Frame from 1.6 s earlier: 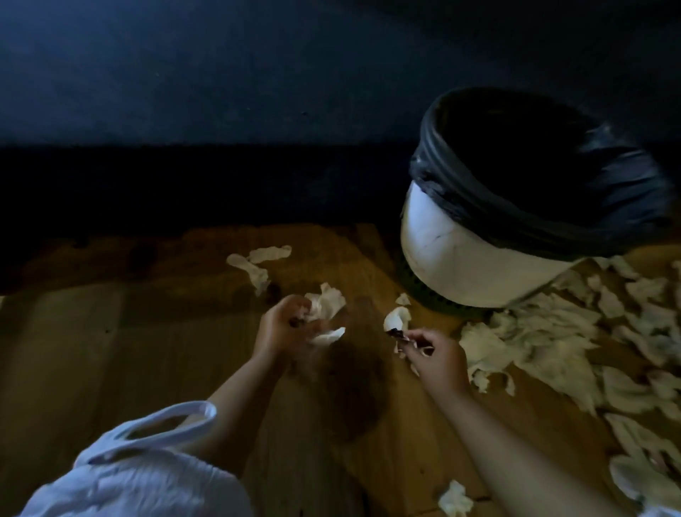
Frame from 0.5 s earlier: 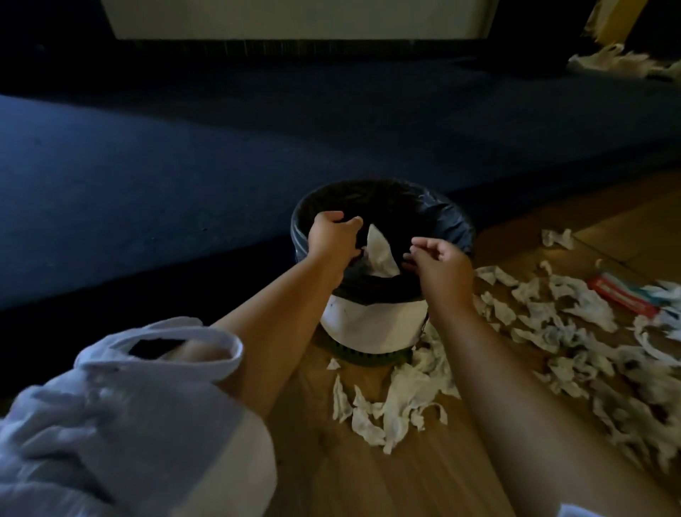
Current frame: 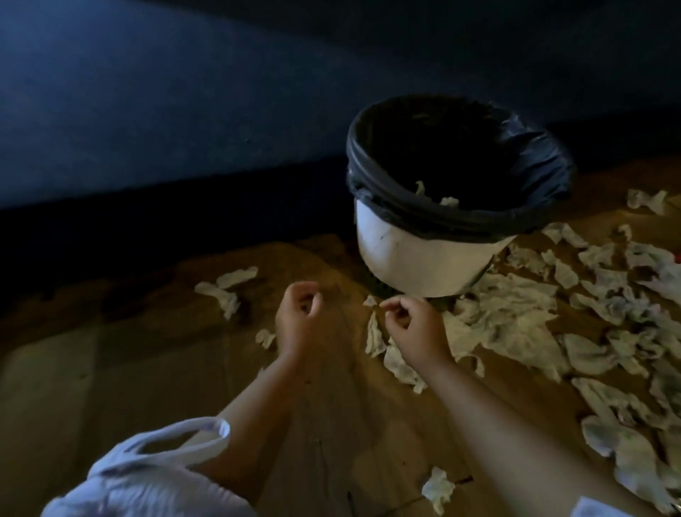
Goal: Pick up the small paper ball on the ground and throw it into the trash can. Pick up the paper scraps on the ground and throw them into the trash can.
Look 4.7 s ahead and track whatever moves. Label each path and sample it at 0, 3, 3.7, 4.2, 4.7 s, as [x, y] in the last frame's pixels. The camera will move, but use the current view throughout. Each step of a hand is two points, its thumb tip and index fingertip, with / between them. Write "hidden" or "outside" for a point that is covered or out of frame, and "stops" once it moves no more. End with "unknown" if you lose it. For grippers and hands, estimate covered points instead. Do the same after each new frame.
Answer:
twisted white paper scraps: [223, 291] [386, 351] [387, 306] [390, 187] hidden
torn white tissue: [396, 358] [437, 355] [492, 202] hidden hidden
left hand: [320, 299]/[318, 287] [390, 374]/[395, 353] [382, 322]/[374, 305] [395, 195]/[381, 176] [469, 177]/[455, 136]
right hand: [389, 310]/[380, 307] [441, 379]/[432, 374] [506, 205]/[511, 195] [486, 181]/[470, 167] [531, 272]/[516, 253]

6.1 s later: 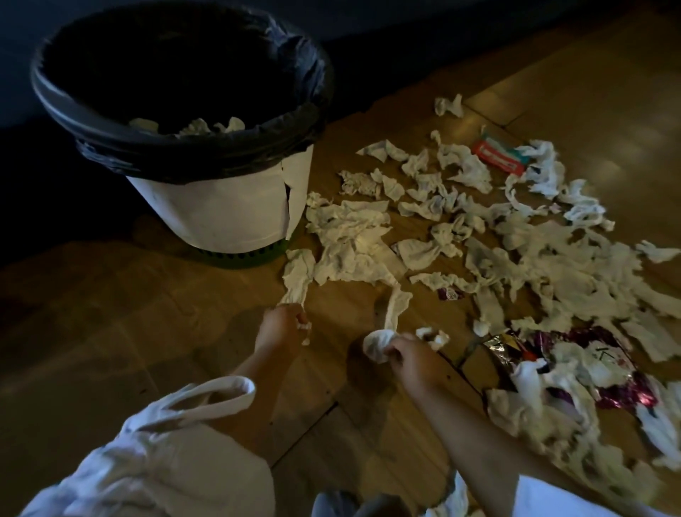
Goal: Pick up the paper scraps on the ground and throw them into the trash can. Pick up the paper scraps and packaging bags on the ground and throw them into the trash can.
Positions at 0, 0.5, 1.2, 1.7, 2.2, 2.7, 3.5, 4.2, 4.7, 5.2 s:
small white paper ball: [378, 344] [378, 322] [378, 282] outside hidden hidden hidden hidden hidden hidden
white tissue strip: hidden hidden [323, 279] outside hidden hidden hidden hidden hidden hidden
bunch of white tissue strips: hidden hidden hidden hidden hidden outside outside outside [538, 491] [502, 380]
bunch of white tissue scraps: hidden hidden hidden hidden hidden [625, 485] [625, 485] [625, 485] [632, 474] [512, 382]

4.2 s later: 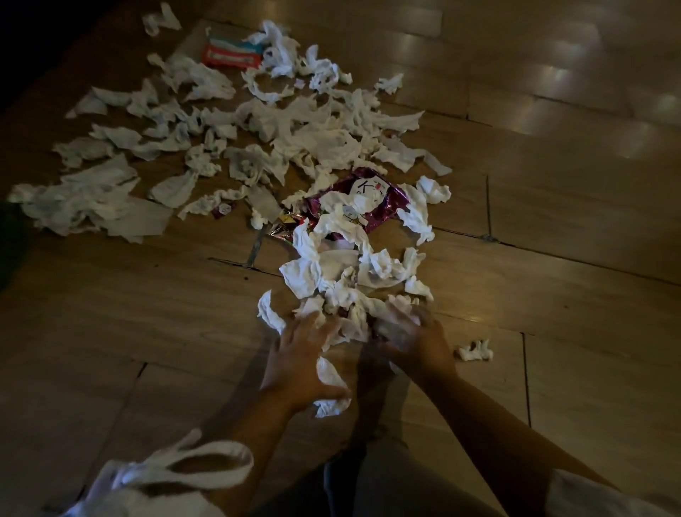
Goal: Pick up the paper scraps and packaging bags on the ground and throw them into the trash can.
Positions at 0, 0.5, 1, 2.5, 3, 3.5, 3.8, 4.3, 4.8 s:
bunch of white tissue strips: [326, 357] [307, 316] [209, 255] hidden hidden hidden hidden hidden hidden
bunch of white tissue scraps: [385, 272] [383, 261] [301, 250] hidden hidden hidden hidden hidden hidden
purple foil snack bag: [360, 200] [360, 200] [360, 200] [360, 200] [360, 200] [310, 205] [314, 211] [277, 199] [179, 152]
red and gold snack wrapper: [285, 227] [285, 227] [285, 227] [285, 227] [285, 227] [261, 232] [263, 234] [210, 213] [73, 191]
left hand: [349, 384]/[334, 313] [293, 323]/[298, 318] [218, 272]/[214, 265] outside [103, 137]/[110, 131] [242, 221]/[234, 230] [249, 222]/[243, 228] [193, 206]/[194, 210] [48, 191]/[51, 189]
right hand: [378, 344]/[387, 304] [405, 270]/[408, 250] [318, 242]/[319, 227] outside [206, 158]/[195, 162] [341, 191]/[355, 193] [336, 211]/[352, 207] [312, 201]/[313, 191] [232, 162]/[228, 137]

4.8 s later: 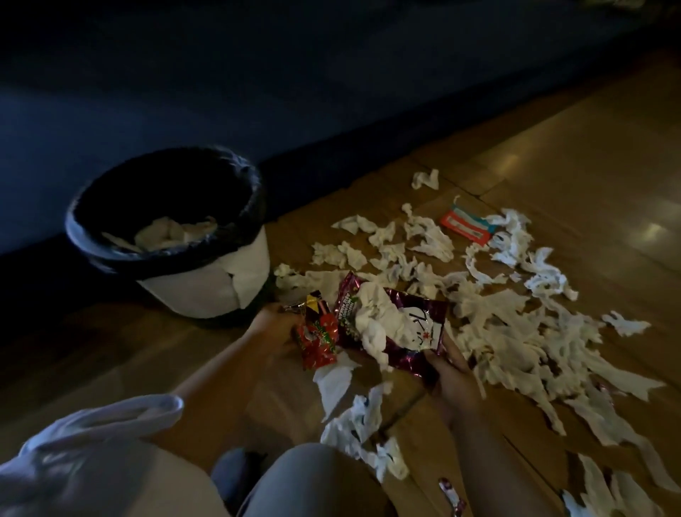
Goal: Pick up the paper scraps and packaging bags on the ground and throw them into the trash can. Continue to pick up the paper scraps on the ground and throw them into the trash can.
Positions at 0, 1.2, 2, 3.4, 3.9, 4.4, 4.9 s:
purple foil snack bag: [392, 325] [209, 207] stops
red and gold snack wrapper: [316, 333] [139, 232] hidden hidden hidden hidden hidden
handful of white paper scraps: [360, 432] [360, 432] [360, 432] [359, 378] [341, 340] [350, 349] [246, 197]
left hand: [304, 322]/[304, 313] [131, 217]/[124, 218] [179, 215]/[163, 202] [352, 371]/[349, 361] [343, 352]/[337, 317] [345, 350]/[340, 341] [236, 193]/[230, 184]
right hand: [425, 354]/[433, 330] [227, 201]/[236, 192] [299, 274]/[300, 266] [427, 395]/[434, 380] [384, 359]/[377, 336] [386, 362]/[384, 361] [268, 205]/[262, 199]

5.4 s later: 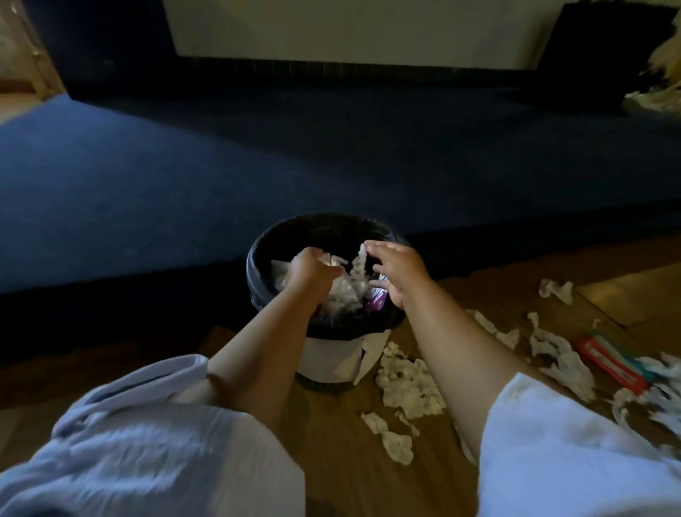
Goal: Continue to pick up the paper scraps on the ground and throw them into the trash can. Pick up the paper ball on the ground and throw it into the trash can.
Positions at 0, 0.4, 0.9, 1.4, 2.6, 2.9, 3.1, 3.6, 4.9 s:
wad of white paper scraps: [389, 438] [389, 438] [412, 418] [433, 398] [506, 488] [502, 475] [513, 443] [367, 247] hidden
large clump of white tissue: [569, 501] [569, 501] [569, 501] [567, 487] outside [553, 508] [525, 449] [404, 264] hidden
left hand: [343, 265]/[320, 251] [414, 309]/[419, 306] unknown
right hand: [368, 248]/[362, 245] [463, 336]/[455, 327] [488, 460]/[489, 441] [529, 490]/[523, 484] outside [594, 509]/[588, 501] [569, 452]/[560, 444] [424, 248]/[420, 242] outside

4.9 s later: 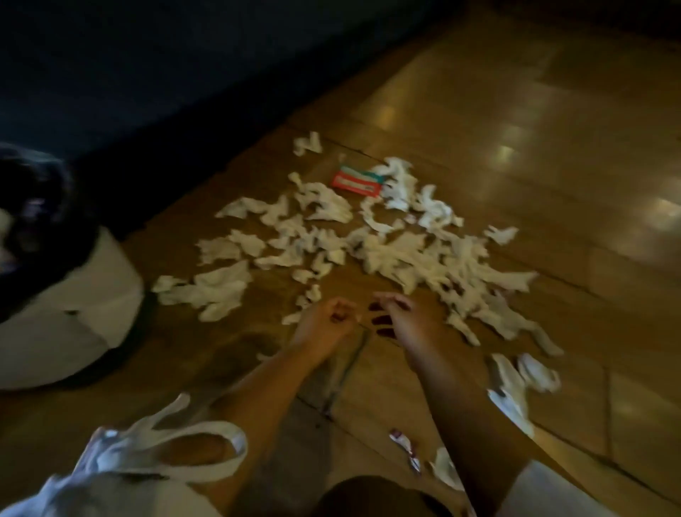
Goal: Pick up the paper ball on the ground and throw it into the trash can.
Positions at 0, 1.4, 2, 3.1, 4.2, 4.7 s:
small crumpled tissue ball: [446, 468] [446, 468] [415, 419] [422, 419] [335, 324] outside
small purple candy wrapper: [405, 449] [405, 449] [406, 411] hidden hidden hidden
bundle of crumpled white tissues: [511, 392] [511, 392] [504, 455] [496, 397] [382, 313] [10, 191]
left hand: [360, 320]/[360, 313] outside [471, 443]/[465, 445] [428, 424]/[424, 394] [344, 325]/[338, 307] outside
right hand: [383, 297]/[369, 297] outside [496, 476]/[509, 439] [488, 365]/[510, 357] [377, 294]/[377, 317] outside

